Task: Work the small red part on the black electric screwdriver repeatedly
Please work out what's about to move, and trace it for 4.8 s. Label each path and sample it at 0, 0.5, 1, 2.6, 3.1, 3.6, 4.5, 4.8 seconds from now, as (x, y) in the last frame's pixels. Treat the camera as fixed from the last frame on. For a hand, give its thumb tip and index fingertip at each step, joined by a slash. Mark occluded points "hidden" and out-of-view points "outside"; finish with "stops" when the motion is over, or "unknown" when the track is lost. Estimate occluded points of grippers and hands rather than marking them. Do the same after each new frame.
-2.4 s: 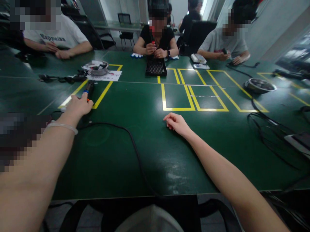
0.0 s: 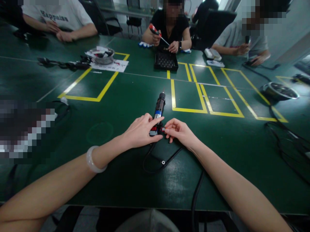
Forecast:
black corded electric screwdriver: (158, 115) (158, 115) (158, 115) (104, 88) (92, 82) (112, 92) (156, 113) (159, 114)
left hand: (161, 136)/(163, 118) (162, 137)/(163, 118) (162, 137)/(163, 118) (112, 99)/(107, 91) (105, 91)/(96, 85) unknown
right hand: (164, 131)/(167, 128) (163, 131)/(167, 128) (162, 131)/(165, 128) (179, 121)/(176, 118) (178, 121)/(175, 121) (177, 121)/(174, 121) (165, 131)/(164, 127) (165, 131)/(167, 129)

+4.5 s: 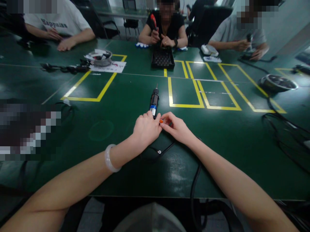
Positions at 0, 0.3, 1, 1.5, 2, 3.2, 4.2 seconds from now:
black corded electric screwdriver: (153, 109) (156, 110) (155, 110) (156, 110) (156, 111) (154, 109) (103, 89)
left hand: (161, 123)/(159, 116) (165, 126)/(163, 116) (159, 131)/(157, 114) (160, 132)/(158, 113) (160, 132)/(158, 113) (160, 127)/(157, 112) (112, 99)/(105, 90)
right hand: (161, 126)/(161, 122) (162, 126)/(164, 123) (164, 123)/(165, 121) (163, 124)/(163, 122) (163, 125)/(163, 123) (162, 130)/(158, 124) (173, 116)/(171, 117)

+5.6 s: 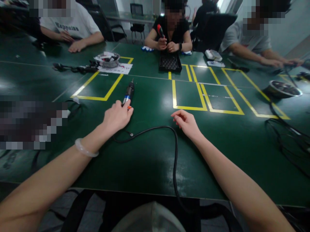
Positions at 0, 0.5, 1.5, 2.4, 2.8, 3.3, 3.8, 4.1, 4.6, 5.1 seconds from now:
black corded electric screwdriver: (127, 99) (156, 110) (159, 112) (159, 112) (160, 113) (159, 112) (158, 111) (145, 106) (106, 88) (96, 84)
left hand: (133, 108)/(130, 101) (162, 124)/(161, 116) (162, 133)/(160, 115) (163, 132)/(161, 115) (163, 132)/(161, 115) (164, 130)/(160, 114) (161, 128)/(161, 112) (147, 121)/(146, 106) (113, 98)/(106, 90) (110, 91)/(99, 87)
right hand: (174, 117)/(171, 118) (162, 126)/(163, 123) (167, 126)/(167, 124) (165, 128)/(167, 126) (165, 127)/(169, 128) (168, 129)/(168, 130) (169, 128)/(167, 127) (176, 120)/(174, 120) stops

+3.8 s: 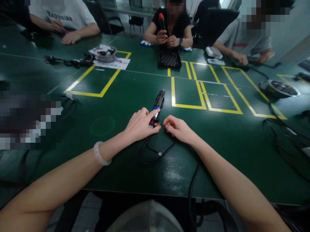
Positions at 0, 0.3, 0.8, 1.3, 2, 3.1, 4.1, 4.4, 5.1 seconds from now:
black corded electric screwdriver: (156, 109) (142, 103) (101, 83) (90, 79) (124, 95) (160, 111) stops
left hand: (159, 126)/(159, 110) (145, 119)/(144, 103) (109, 94)/(102, 85) (106, 87)/(94, 82) (131, 103)/(129, 98) (161, 131)/(161, 113) (162, 131)/(161, 113) (162, 131)/(161, 114) (164, 128)/(162, 112)
right hand: (167, 126)/(165, 126) (175, 119)/(172, 118) (174, 119)/(172, 119) (174, 120)/(171, 120) (171, 117)/(170, 120) (166, 125)/(168, 122) (163, 127)/(167, 124) (162, 127)/(166, 124) (166, 126)/(165, 125)

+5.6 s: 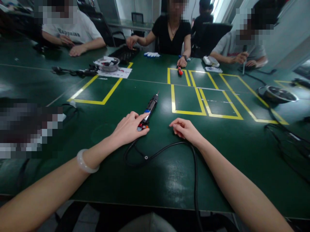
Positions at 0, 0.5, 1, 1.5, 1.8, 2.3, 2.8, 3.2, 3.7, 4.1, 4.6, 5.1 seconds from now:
black corded electric screwdriver: (147, 113) (107, 95) (98, 90) (115, 100) (145, 113) (160, 119) (160, 120) (160, 119) (160, 119) (161, 119) (160, 119) (133, 108)
left hand: (148, 129)/(148, 113) (110, 105)/(107, 94) (109, 100)/(101, 91) (122, 108)/(121, 102) (152, 126)/(150, 116) (166, 135)/(164, 122) (164, 140)/(162, 122) (164, 140)/(163, 122) (164, 139)/(163, 123) (165, 138)/(163, 122) (163, 137)/(163, 122) (137, 121)/(135, 108)
right hand: (173, 126)/(170, 127) (172, 126)/(169, 127) (171, 126)/(169, 128) (171, 124)/(169, 126) (165, 131)/(164, 129) (162, 134)/(165, 132) (166, 133)/(168, 131) (163, 134)/(167, 133) (160, 134)/(166, 132) (162, 132)/(167, 133) (164, 129)/(166, 131) (176, 121)/(176, 123)

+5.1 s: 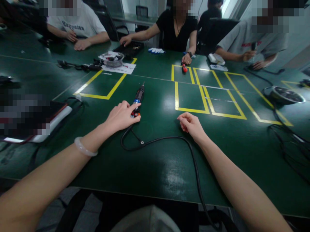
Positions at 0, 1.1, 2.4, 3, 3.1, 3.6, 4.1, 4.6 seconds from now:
black corded electric screwdriver: (137, 103) (96, 86) (158, 111) (164, 114) stops
left hand: (140, 116)/(139, 104) (104, 94)/(98, 87) (164, 125)/(161, 114) (168, 133)/(166, 116) stops
right hand: (179, 118)/(179, 120) (178, 120)/(177, 122) (166, 126)/(166, 123) (170, 127)/(172, 126) (171, 126)/(174, 125) (171, 130)/(173, 127) (169, 130)/(172, 127) (168, 129)/(172, 126)

